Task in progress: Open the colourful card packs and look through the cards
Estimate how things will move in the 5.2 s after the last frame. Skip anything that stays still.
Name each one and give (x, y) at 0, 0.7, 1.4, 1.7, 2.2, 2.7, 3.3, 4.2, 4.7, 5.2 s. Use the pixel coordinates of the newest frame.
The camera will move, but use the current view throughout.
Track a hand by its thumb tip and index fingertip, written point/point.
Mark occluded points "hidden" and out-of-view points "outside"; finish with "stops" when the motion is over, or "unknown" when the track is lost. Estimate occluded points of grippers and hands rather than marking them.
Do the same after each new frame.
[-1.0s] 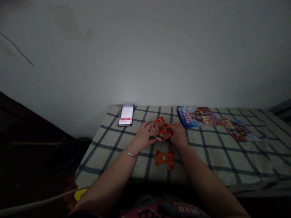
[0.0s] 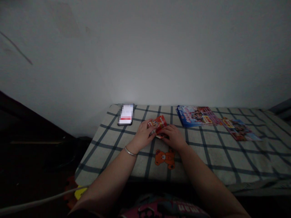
left hand: (155, 134)/(158, 127) (150, 129)/(154, 126) (149, 128)/(152, 125) (152, 132)/(154, 126) (153, 134)/(155, 126) (153, 134)/(158, 128) (154, 134)/(159, 130) (158, 139)/(163, 137) stops
right hand: (161, 138)/(158, 134) (161, 138)/(158, 133) (163, 132)/(161, 132) (161, 138)/(158, 135) (159, 143)/(157, 139) (164, 131)/(163, 130) (168, 128)/(167, 128) (167, 127)/(167, 128) (167, 127)/(167, 127) (166, 127)/(165, 126)

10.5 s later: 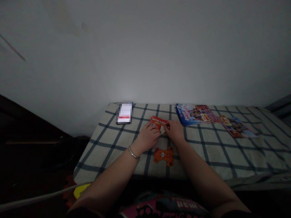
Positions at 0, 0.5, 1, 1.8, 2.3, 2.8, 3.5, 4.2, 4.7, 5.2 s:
right hand: (165, 126)/(166, 126) (165, 126)/(166, 127) (166, 125)/(166, 126) (165, 125)/(166, 126) (164, 126)/(164, 123) (164, 130)/(163, 127) (164, 129)/(163, 127) (162, 130)/(162, 131) (164, 129)/(164, 131) (166, 128)/(166, 129)

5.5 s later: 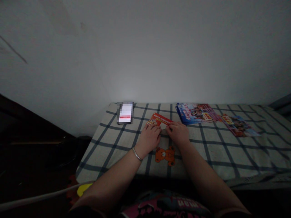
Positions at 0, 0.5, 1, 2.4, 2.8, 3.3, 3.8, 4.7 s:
left hand: (160, 136)/(163, 131) (160, 136)/(162, 131) (159, 136)/(162, 131) (159, 135)/(162, 131) (156, 133)/(157, 133) (151, 129)/(153, 125) (157, 135)/(160, 130) (150, 126)/(147, 115)
right hand: (169, 126)/(168, 128) (172, 125)/(172, 128) (173, 125)/(172, 126) (168, 126)/(170, 123) (173, 125)/(170, 123) (172, 124)/(170, 122) (168, 126)/(167, 123) (167, 127)/(168, 120)

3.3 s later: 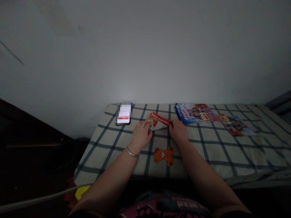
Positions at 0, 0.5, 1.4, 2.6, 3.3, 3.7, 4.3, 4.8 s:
red and white folded paper pack: (157, 122) (158, 121) (157, 122) (164, 125) (160, 123) (158, 125) (156, 127) (152, 124)
left hand: (150, 130)/(152, 126) (155, 135)/(159, 130) (149, 126)/(146, 115) (156, 132)/(160, 126) (148, 129)/(151, 122) (151, 130)/(155, 127) (154, 135)/(157, 133) (151, 132)/(154, 129)
right hand: (171, 125)/(169, 123) (167, 127)/(165, 124) (166, 128)/(166, 121) (165, 128)/(169, 114) (165, 128)/(169, 114) (165, 129)/(166, 116) (165, 129)/(165, 118) (162, 132)/(161, 131)

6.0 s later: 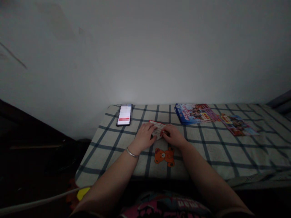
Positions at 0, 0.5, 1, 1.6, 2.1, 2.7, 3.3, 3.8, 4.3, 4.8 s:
left hand: (155, 136)/(158, 128) (155, 138)/(158, 128) (157, 137)/(158, 128) (159, 136)/(158, 127) (157, 137)/(158, 127) (159, 136)/(158, 127) (153, 136)/(157, 127) (159, 135)/(158, 127) (159, 137)/(160, 131) (160, 138)/(161, 136)
right hand: (163, 134)/(162, 135) (163, 131)/(163, 131) (163, 130)/(163, 130) (161, 130)/(162, 130) (161, 129)/(162, 129) (161, 129)/(162, 129) (161, 129)/(162, 129) (161, 129)/(162, 129) (163, 129)/(164, 125) (164, 130)/(164, 127)

